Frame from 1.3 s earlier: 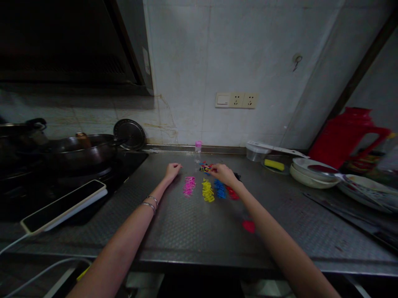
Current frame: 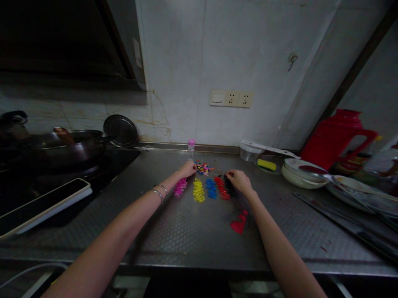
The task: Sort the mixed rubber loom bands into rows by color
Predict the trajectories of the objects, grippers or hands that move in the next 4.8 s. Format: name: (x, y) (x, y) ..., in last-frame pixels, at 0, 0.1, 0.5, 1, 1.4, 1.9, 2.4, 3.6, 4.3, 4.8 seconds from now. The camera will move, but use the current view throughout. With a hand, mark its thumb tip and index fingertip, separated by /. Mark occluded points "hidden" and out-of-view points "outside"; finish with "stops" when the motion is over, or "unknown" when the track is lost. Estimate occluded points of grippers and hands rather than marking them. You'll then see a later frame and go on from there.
yellow loom band: (195, 168) (196, 168) (204, 179) hidden hidden hidden hidden hidden hidden hidden
red loom band: hidden hidden hidden hidden hidden (207, 172) (208, 172) (216, 173) hidden hidden
black loom band: hidden hidden hidden hidden hidden hidden hidden hidden (192, 168) (227, 178)
left hand: (195, 171)/(198, 173) (195, 169)/(197, 170) (204, 178)/(208, 180) (190, 169)/(191, 169) (183, 169)/(184, 170) (183, 169)/(184, 170) (183, 169)/(184, 170) (186, 170)/(187, 171) (191, 168)/(193, 168) (225, 179)/(227, 179)
right hand: (227, 175)/(227, 176) (227, 175)/(227, 176) (227, 175)/(227, 176) (227, 175)/(227, 176) (221, 175)/(218, 173) (207, 173)/(206, 174) (208, 172)/(208, 173) (215, 172)/(214, 174) (224, 174)/(223, 175) (237, 170)/(236, 171)

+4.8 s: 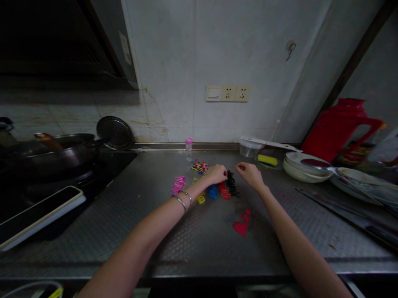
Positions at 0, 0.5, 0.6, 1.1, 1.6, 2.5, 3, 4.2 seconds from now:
black loom band: hidden hidden hidden (220, 172) (227, 170) (229, 170) hidden hidden
left hand: (225, 178)/(227, 178) (217, 170)/(218, 170) (200, 164)/(202, 165) (181, 164)/(182, 165) (181, 164)/(182, 165) (180, 164)/(182, 166) (180, 163)/(182, 165) (198, 172)/(203, 170)
right hand: (237, 168)/(236, 168) (235, 170)/(234, 170) (232, 171)/(230, 171) (223, 173)/(221, 174) (227, 170)/(226, 171) (231, 170)/(230, 172) (234, 163)/(231, 165) (223, 164)/(219, 162)

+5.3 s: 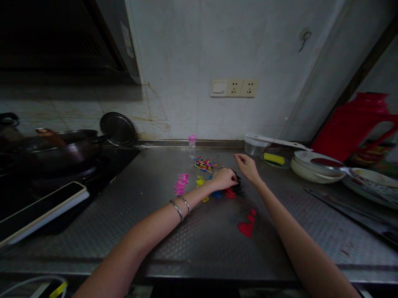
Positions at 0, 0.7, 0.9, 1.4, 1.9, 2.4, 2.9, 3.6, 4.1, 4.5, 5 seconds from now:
pink loom band: hidden hidden hidden (209, 169) (184, 180) hidden hidden hidden hidden hidden hidden
pink loom band: hidden hidden hidden hidden hidden hidden (202, 167) (180, 174) hidden hidden hidden
left hand: (237, 183)/(237, 182) (179, 159)/(180, 163) (180, 160)/(181, 164) (180, 160)/(181, 164) (180, 160)/(181, 164) (186, 162)/(187, 163) (203, 170)/(204, 170) (180, 173)/(182, 174) (179, 170)/(181, 172) (178, 166)/(180, 169) (178, 166)/(180, 168)
right hand: (237, 157)/(233, 156) (226, 168)/(222, 167) (215, 171)/(214, 172) (211, 170)/(211, 171) (185, 182)/(183, 183) (216, 163)/(214, 163) (220, 165)/(218, 165) (210, 172)/(214, 172) (211, 169)/(214, 171) (213, 169)/(214, 171) (210, 170)/(210, 172)

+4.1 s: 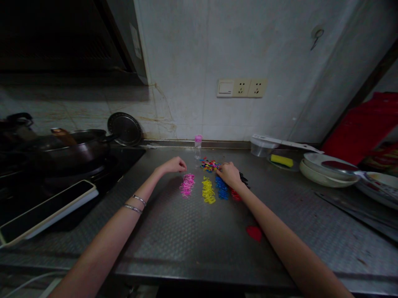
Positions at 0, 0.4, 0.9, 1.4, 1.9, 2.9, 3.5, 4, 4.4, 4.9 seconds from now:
yellow loom band: hidden hidden hidden hidden (204, 168) (205, 177) hidden hidden hidden hidden
left hand: (184, 170)/(186, 172) (183, 167)/(185, 169) (184, 167)/(185, 169) (189, 168)/(191, 169) (204, 170)/(203, 170) (204, 177)/(205, 178) (198, 175)/(200, 177) (201, 176)/(204, 178) (198, 171)/(200, 172) (202, 168)/(201, 168)
right hand: (217, 170)/(219, 172) (219, 170)/(220, 171) (216, 171)/(216, 173) (211, 172)/(210, 175) (219, 169)/(218, 169) (218, 170)/(219, 171) (221, 170)/(220, 170) (214, 174)/(213, 175) (212, 177)/(210, 177) (219, 168)/(219, 168)

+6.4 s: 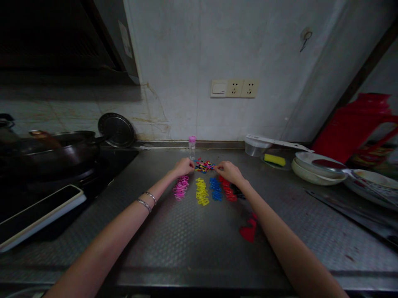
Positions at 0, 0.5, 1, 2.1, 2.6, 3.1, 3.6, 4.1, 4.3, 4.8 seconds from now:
yellow loom band: (194, 168) (194, 169) (198, 179) hidden hidden hidden hidden hidden hidden hidden
pink loom band: hidden hidden hidden (208, 166) (208, 164) (183, 177) hidden hidden hidden hidden
yellow loom band: hidden hidden hidden hidden hidden hidden hidden hidden (192, 167) (205, 170)
left hand: (193, 169)/(195, 169) (194, 170)/(194, 170) (198, 180)/(200, 181) (185, 167)/(186, 168) (185, 167)/(186, 168) (184, 168)/(186, 169) (184, 168)/(186, 169) (190, 169)/(192, 167) (192, 169)/(194, 168) (204, 171)/(207, 172)
right hand: (216, 169)/(216, 169) (216, 169)/(216, 169) (216, 169)/(216, 169) (209, 168)/(207, 166) (209, 164)/(209, 164) (184, 176)/(183, 176) (192, 175)/(192, 173) (217, 160)/(218, 163) (219, 161)/(219, 164) (221, 163)/(222, 166)

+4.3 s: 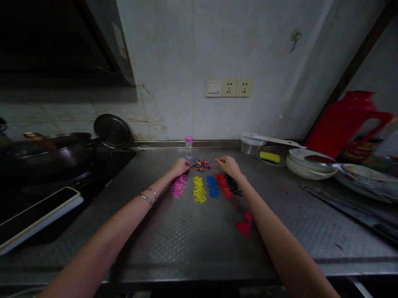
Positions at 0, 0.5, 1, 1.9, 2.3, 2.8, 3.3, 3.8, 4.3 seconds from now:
yellow loom band: (190, 166) (202, 169) (202, 170) hidden hidden hidden hidden hidden hidden
red loom band: hidden hidden hidden hidden (213, 165) (214, 164) (219, 173) hidden hidden
left hand: (189, 168)/(191, 167) (202, 170)/(204, 171) (202, 171)/(205, 172) (182, 164)/(183, 166) (182, 164)/(183, 166) (182, 164)/(183, 166) (182, 165)/(183, 166) (183, 166)/(185, 168) (194, 170)/(195, 169)
right hand: (216, 160)/(216, 162) (218, 161)/(219, 164) (219, 164)/(218, 165) (220, 164)/(216, 162) (216, 165)/(213, 165) (217, 164)/(216, 165) (220, 173)/(218, 174) (224, 170)/(221, 171) (225, 170)/(222, 170)

